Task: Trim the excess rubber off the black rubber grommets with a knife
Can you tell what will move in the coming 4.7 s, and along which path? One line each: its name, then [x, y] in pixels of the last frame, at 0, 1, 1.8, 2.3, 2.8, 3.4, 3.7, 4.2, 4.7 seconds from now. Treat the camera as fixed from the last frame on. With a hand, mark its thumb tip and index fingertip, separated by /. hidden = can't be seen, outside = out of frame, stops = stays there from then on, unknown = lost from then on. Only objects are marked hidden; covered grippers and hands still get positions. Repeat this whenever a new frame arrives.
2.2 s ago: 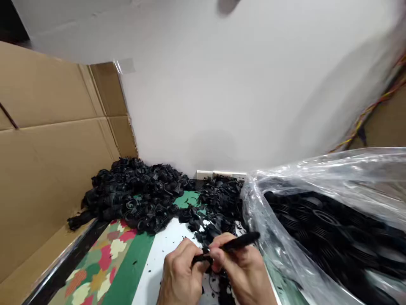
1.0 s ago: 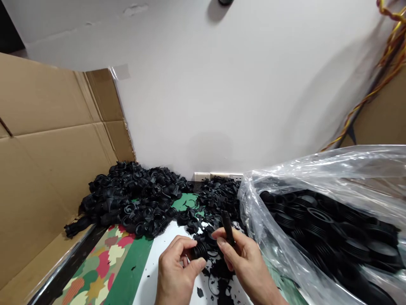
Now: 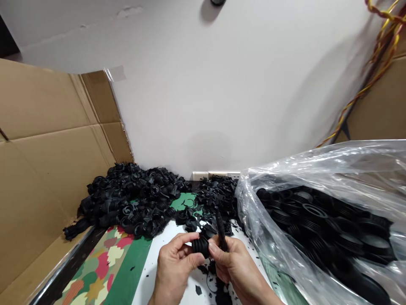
black-handled knife: [221, 233] [223, 233] [219, 234] [207, 247] [237, 234] [340, 233] [360, 218] [257, 212] [238, 236]
black ribbed rubber grommet: [200, 247] [201, 247] [203, 253] [199, 253] [229, 245] [303, 244] [337, 244] stops
black ribbed rubber grommet: hidden hidden hidden hidden hidden [209, 235] [208, 231] [194, 243] [198, 242]
left hand: [204, 256]/[199, 237] [204, 252]/[199, 241] [200, 243]/[199, 258] [197, 236]/[199, 259] [191, 231]/[193, 252] [207, 241]/[210, 239] [211, 240]/[211, 230] [197, 257]/[194, 232] [204, 252]/[196, 235]
right hand: [206, 239]/[215, 254] [206, 239]/[217, 253] [202, 240]/[218, 254] [197, 257]/[206, 260] [221, 230]/[230, 238] [326, 224]/[325, 227] [331, 218]/[327, 220] [236, 217]/[229, 216] [211, 237]/[212, 236]

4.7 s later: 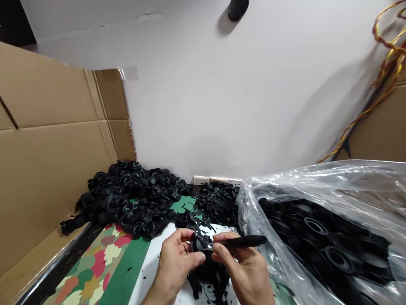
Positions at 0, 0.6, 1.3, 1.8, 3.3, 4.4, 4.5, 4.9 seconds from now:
black-handled knife: [241, 242] [225, 262] [235, 233] [223, 244] [226, 250] [232, 243] [229, 245] [221, 247]
left hand: [206, 256]/[197, 238] [212, 263]/[200, 242] [196, 239]/[190, 232] [197, 238]/[192, 233] [204, 264]/[205, 248] [196, 237]/[196, 230] [195, 234]/[196, 232] [196, 234]/[196, 229]
right hand: [214, 242]/[215, 241] [214, 247]/[211, 256] [223, 235]/[217, 233] [213, 241]/[216, 253] [214, 243]/[209, 252] [219, 237]/[216, 240] [217, 244]/[212, 239] [208, 248]/[205, 254]

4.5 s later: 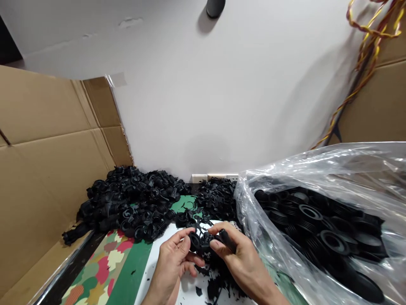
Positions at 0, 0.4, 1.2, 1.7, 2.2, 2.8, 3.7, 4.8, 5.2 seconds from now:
black-handled knife: [227, 241] [220, 244] [210, 264] [218, 246] [217, 249] [222, 239] [228, 245] [235, 227] [229, 232]
black ribbed rubber grommet: [200, 242] [200, 247] [191, 245] [180, 236] [202, 252] [207, 255] [204, 249] [194, 239] [197, 241]
left hand: [193, 233]/[195, 231] [194, 233]/[195, 228] [188, 238]/[182, 233] [178, 226]/[177, 227] [203, 245]/[203, 243] [212, 263]/[222, 273] [209, 262]/[207, 240] [190, 234]/[198, 227] [193, 236]/[200, 229]
right hand: [215, 241]/[210, 236] [207, 245]/[204, 252] [207, 258]/[202, 268] [213, 245]/[206, 242] [206, 250]/[206, 262] [218, 236]/[221, 246] [212, 241]/[209, 247] [223, 224]/[213, 232] [213, 231]/[209, 242]

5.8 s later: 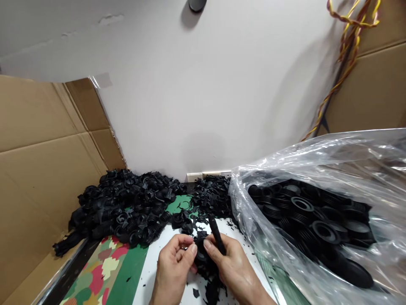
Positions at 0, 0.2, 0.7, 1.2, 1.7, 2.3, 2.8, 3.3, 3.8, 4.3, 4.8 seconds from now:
black ribbed rubber grommet: [201, 250] [201, 251] [204, 254] [203, 254] [205, 258] [203, 254] stops
left hand: [197, 243]/[194, 245] [194, 244]/[190, 241] [191, 251]/[200, 256] [193, 252]/[202, 260] [197, 258]/[205, 275] [194, 250]/[199, 261] [195, 255]/[203, 272] [191, 252]/[195, 266] [177, 234]/[177, 260] [192, 251]/[201, 258] [194, 255]/[202, 271]
right hand: [203, 240]/[206, 250] [198, 243]/[202, 246] [203, 240]/[205, 239] [201, 245]/[204, 242] [203, 250]/[204, 247] [201, 240]/[206, 243] [203, 248]/[202, 250] [200, 244]/[205, 247] [200, 244]/[205, 248] [202, 239]/[206, 239] [203, 247]/[203, 244]

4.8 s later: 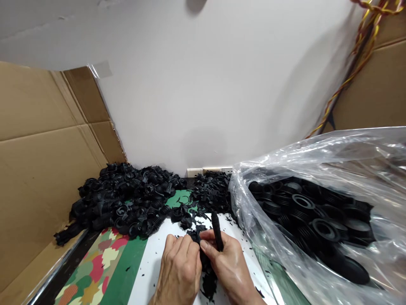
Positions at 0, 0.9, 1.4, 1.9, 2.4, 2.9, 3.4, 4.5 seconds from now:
black-handled knife: [218, 233] [223, 232] [216, 237] [223, 233] [226, 228] [217, 237] [224, 232] [212, 241]
black ribbed rubber grommet: [201, 247] [203, 249] [203, 250] [203, 250] [205, 248] [203, 251] [202, 248] [194, 241]
left hand: [192, 247]/[200, 263] [192, 245]/[198, 257] [193, 249]/[202, 263] [188, 244]/[195, 260] [194, 246]/[202, 252] [194, 250]/[204, 264] [191, 243]/[194, 256] [192, 235]/[191, 236]
right hand: [201, 240]/[201, 237] [202, 232]/[205, 233] [202, 241]/[200, 241] [200, 233]/[204, 236] [203, 232]/[207, 234] [202, 241]/[200, 246] [203, 234]/[205, 237] [203, 240]/[203, 255]

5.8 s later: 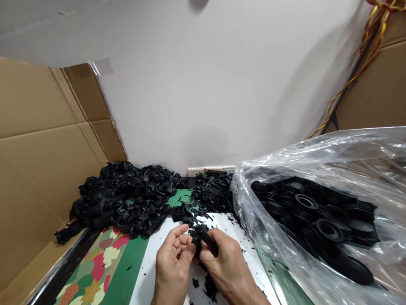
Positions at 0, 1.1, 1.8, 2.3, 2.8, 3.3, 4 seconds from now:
black-handled knife: [208, 240] [210, 238] [204, 245] [235, 219] [223, 229] stops
black ribbed rubber grommet: [197, 247] [196, 245] [194, 249] [192, 240] [194, 241] [197, 242] [203, 245]
left hand: [194, 239]/[188, 229] [193, 237]/[187, 227] [194, 248]/[194, 232] [188, 234]/[185, 228] [190, 234]/[187, 229] [194, 235]/[189, 233] [193, 244]/[204, 245]
right hand: [206, 246]/[208, 251] [200, 240]/[202, 254] [207, 253]/[206, 258] [217, 222]/[221, 231] [204, 231]/[210, 246] [200, 231]/[200, 235] [202, 235]/[203, 231]

